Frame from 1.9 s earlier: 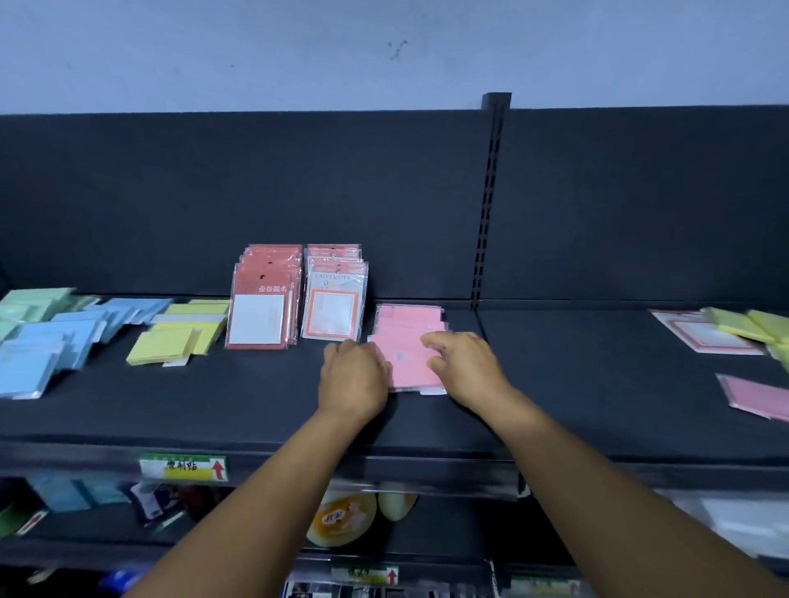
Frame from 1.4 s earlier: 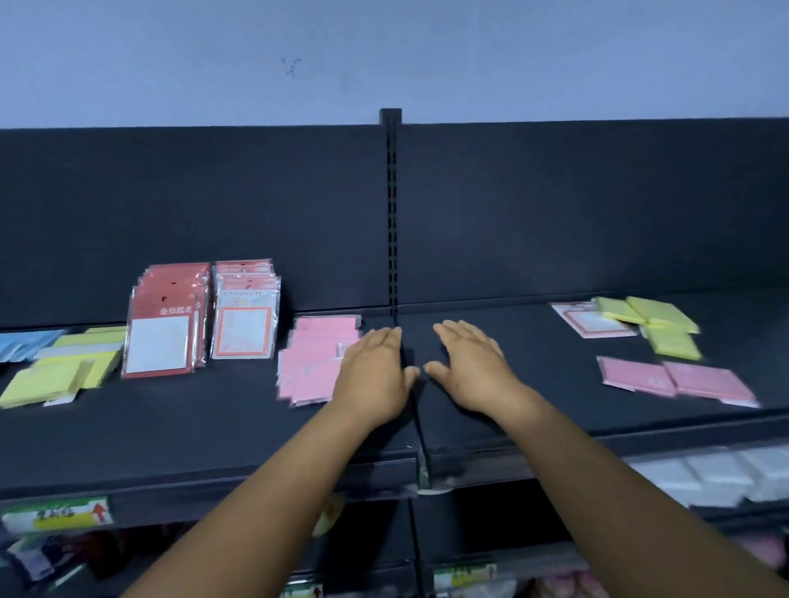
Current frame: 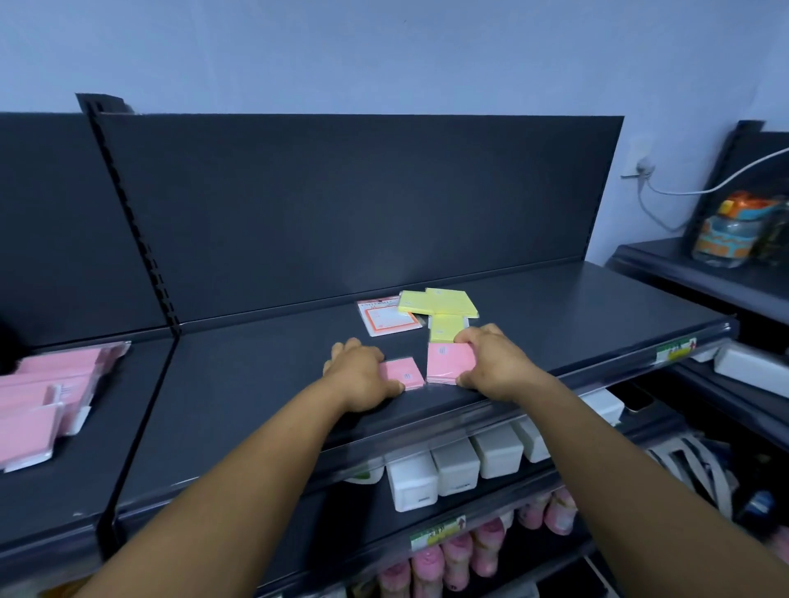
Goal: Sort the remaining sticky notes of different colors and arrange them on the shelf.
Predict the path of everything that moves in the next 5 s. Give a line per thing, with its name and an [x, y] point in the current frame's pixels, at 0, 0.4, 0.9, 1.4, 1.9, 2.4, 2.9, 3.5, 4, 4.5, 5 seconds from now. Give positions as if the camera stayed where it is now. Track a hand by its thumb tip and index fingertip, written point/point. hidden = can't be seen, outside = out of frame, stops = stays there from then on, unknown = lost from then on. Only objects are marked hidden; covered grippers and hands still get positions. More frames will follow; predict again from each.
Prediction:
pink sticky note pad: [397, 375] [333, 366] [106, 406] outside hidden hidden hidden hidden hidden hidden hidden
pink sticky note pad: [451, 363] [388, 355] [158, 399] outside stops
yellow sticky note pad: [417, 302] [417, 302] [417, 302] [417, 302] [417, 302] [417, 302] [417, 302] [417, 296] [413, 294] [335, 305] [99, 391]
yellow sticky note pad: [452, 302] [452, 302] [452, 302] [452, 302] [452, 302] [452, 302] [452, 302] [445, 303] [444, 297] [381, 299] [198, 372]
left hand: [406, 382]/[385, 358] [319, 365]/[325, 349] [84, 410]/[73, 391] outside [12, 417]/[13, 362] [245, 365]/[240, 324] [420, 330]/[407, 300] [428, 298]/[409, 293] [407, 295]/[404, 294] [316, 305]/[319, 303] [53, 405]/[60, 400]
right hand: [459, 379]/[454, 344] [412, 354]/[391, 330] [208, 385]/[175, 370] [16, 449]/[30, 414] [46, 435]/[90, 358] [270, 371]/[288, 323] [432, 319]/[440, 290] [443, 299]/[466, 284] [455, 292]/[457, 291] [397, 289]/[392, 287] [222, 356]/[216, 356]

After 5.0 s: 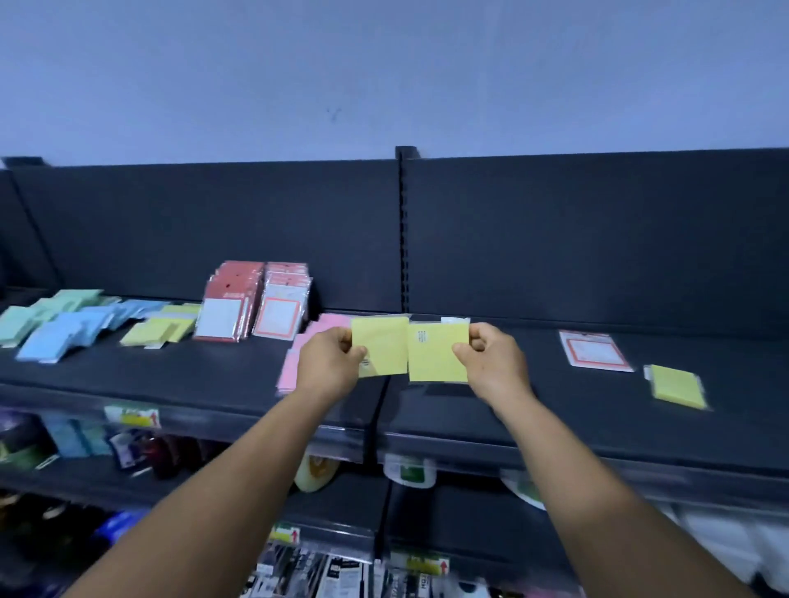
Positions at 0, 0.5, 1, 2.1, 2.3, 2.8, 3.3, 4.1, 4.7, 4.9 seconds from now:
yellow sticky note pad: [380, 345] [174, 382] [96, 368] [105, 339] [117, 337] hidden hidden hidden hidden hidden
yellow sticky note pad: [439, 351] [254, 378] [169, 358] [153, 347] [151, 343] [136, 343] stops
small yellow sticky note pad: [677, 386] [677, 386] [677, 386] [677, 386] [677, 386] [677, 386] [677, 386] [677, 386] [677, 386] [651, 364]
left hand: [359, 346]/[361, 344] [145, 384]/[152, 386] [67, 368]/[75, 370] [95, 332]/[82, 345] [108, 336]/[116, 322] [182, 349]/[201, 318] [325, 375]/[340, 335] [526, 382]/[529, 345] [591, 370]/[593, 347] [594, 370]/[587, 353]
right hand: [461, 344]/[455, 343] [268, 372]/[265, 371] [170, 349]/[167, 348] [137, 336]/[163, 326] [131, 333]/[161, 319] [200, 347]/[237, 320] [343, 374]/[382, 346] [563, 392]/[597, 373] [631, 383]/[654, 383] [637, 372]/[641, 377]

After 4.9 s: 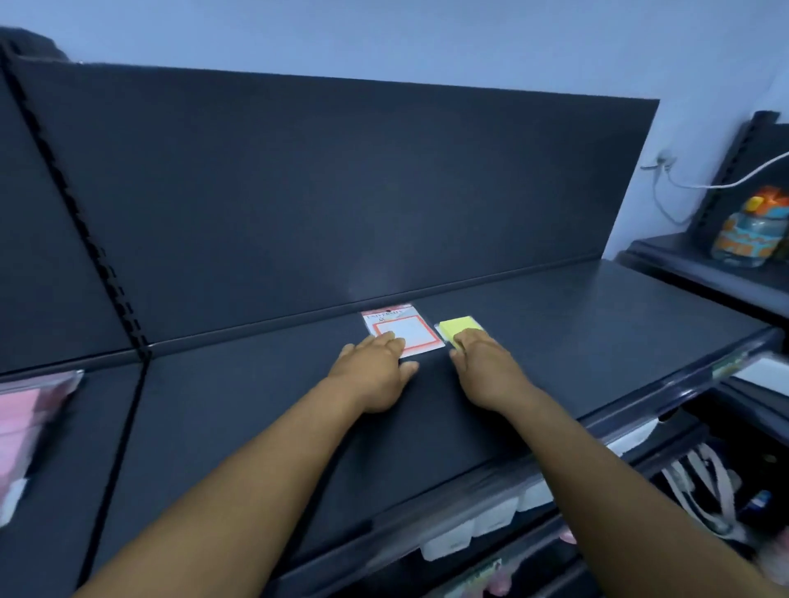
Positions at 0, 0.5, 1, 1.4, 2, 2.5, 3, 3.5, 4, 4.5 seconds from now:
small yellow sticky note pad: [461, 332] [451, 333] [452, 329] [459, 327] [440, 331] [376, 341] [186, 401] outside outside outside
white note pack with red border: [403, 329] [397, 344] [403, 337] [403, 341] [386, 345] [325, 371] [81, 442] outside outside outside
left hand: [414, 359]/[401, 336] [420, 352]/[371, 340] [442, 348]/[374, 331] [439, 357]/[384, 345] [423, 372]/[366, 343] [297, 385]/[311, 383] outside/[17, 481] unknown
right hand: [453, 347]/[455, 347] [458, 344]/[466, 320] [466, 346]/[462, 309] [475, 345]/[468, 307] [459, 341]/[448, 312] [401, 344]/[380, 323] [235, 399]/[195, 372] outside outside outside

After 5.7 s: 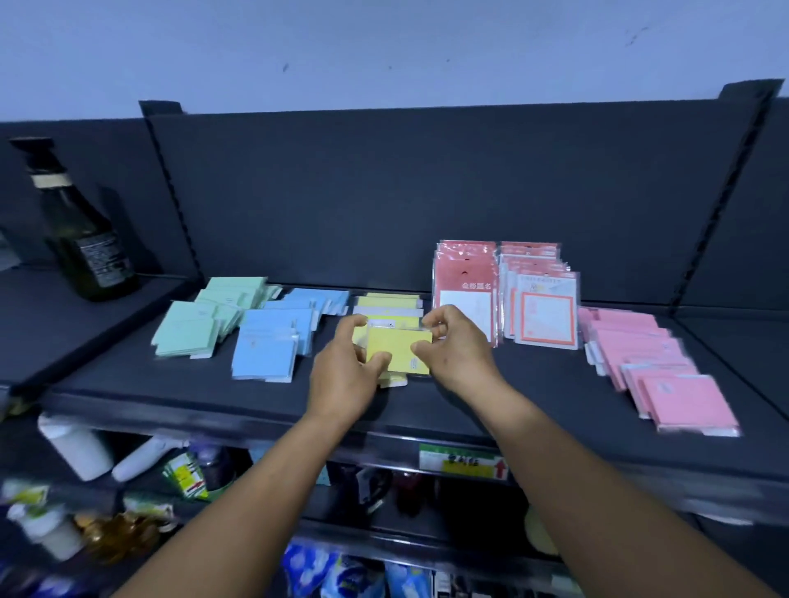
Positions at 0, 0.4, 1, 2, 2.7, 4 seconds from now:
pink sticky note pad: [688, 402] [688, 402] [688, 402] [691, 393] [677, 368] [700, 380]
small yellow sticky note pad: [398, 349] [378, 369] [366, 380] stops
stack of pink sticky note packs: [634, 346] [634, 346] [634, 346] [637, 345] [627, 328] [621, 328]
left hand: [385, 348]/[366, 316] [360, 365]/[330, 335] [478, 353]/[456, 307] [674, 382]/[616, 328] [665, 354]/[597, 299] [646, 328]/[580, 284]
right hand: [419, 341]/[423, 323] [390, 365]/[401, 329] [485, 352]/[502, 308] [691, 399]/[680, 332] [674, 375]/[677, 305] [649, 329]/[655, 303]

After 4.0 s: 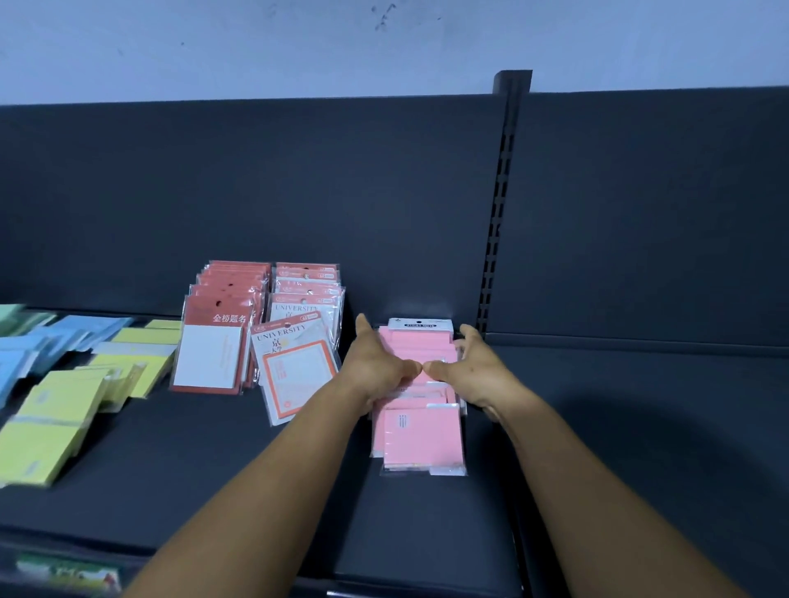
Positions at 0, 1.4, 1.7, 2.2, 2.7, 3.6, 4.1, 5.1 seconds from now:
pink sticky note pad: [423, 438] [423, 438] [423, 438] [423, 438] [423, 438] [423, 438] [426, 449] [419, 391]
pink sticky note pack with white header: [420, 333] [426, 327] [424, 327] [419, 321] [447, 310] [419, 351] [410, 348] [409, 344]
left hand: [417, 367]/[363, 312] [408, 371]/[391, 318] [413, 374]/[394, 313] [410, 374]/[390, 295] [409, 371]/[387, 301] [414, 370]/[397, 310] [399, 364]/[391, 312] [420, 395]/[401, 331]
right hand: [423, 367]/[451, 332] [467, 329]/[462, 321] [448, 328]/[455, 318] [436, 330]/[442, 311] [472, 293]/[466, 298] [434, 329]/[435, 337] [420, 440]/[428, 392] [416, 391]/[454, 326]

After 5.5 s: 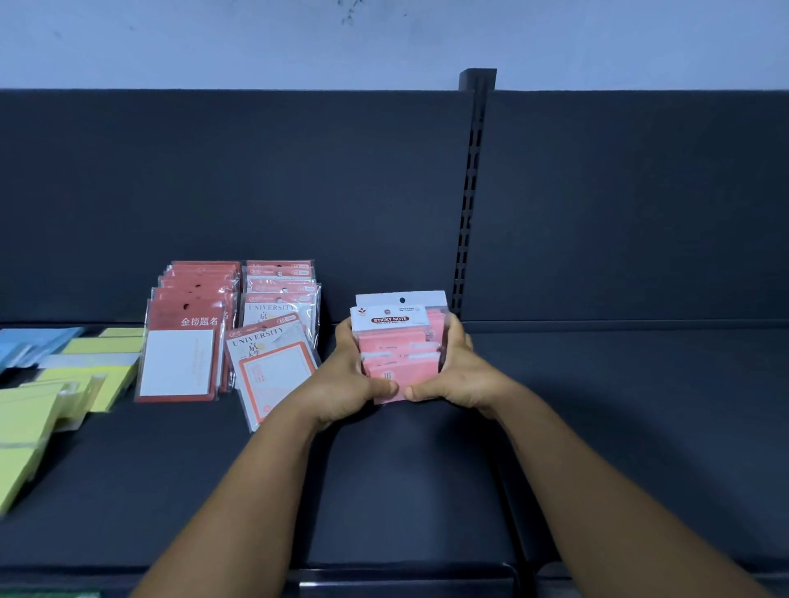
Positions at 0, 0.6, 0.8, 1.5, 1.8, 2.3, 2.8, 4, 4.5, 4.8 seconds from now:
pink sticky note pad: [404, 376] [405, 353] [403, 348] [405, 356] [396, 357] stops
white note pack with red border: [274, 371] [274, 371] [274, 371] [274, 371] [274, 371] [274, 371] [275, 353] [277, 324] [309, 336] [301, 353]
stack of pink sticky note packs: [399, 344] [401, 325] stops
pink sticky note pack with white header: [392, 332] [399, 316] stops
stack of white red-bordered note packs: [281, 303] [281, 303] [281, 303] [281, 303] [281, 303] [281, 303] [281, 303] [277, 308] [307, 318] [303, 339]
left hand: [394, 386]/[373, 320] [401, 367]/[381, 306] [397, 357]/[381, 315] [390, 353]/[385, 314] [390, 362]/[384, 299] [376, 368]/[349, 299] [280, 399]/[250, 340] [261, 341]/[255, 295] [294, 356]/[246, 277] [286, 375]/[280, 310]
right hand: [402, 399]/[431, 314] [400, 381]/[419, 316] [401, 370]/[423, 319] [418, 357]/[436, 299] [421, 369]/[414, 301] [380, 370]/[388, 294] [286, 391]/[312, 318] [268, 348]/[298, 318] [300, 364]/[322, 317] [311, 378]/[337, 315]

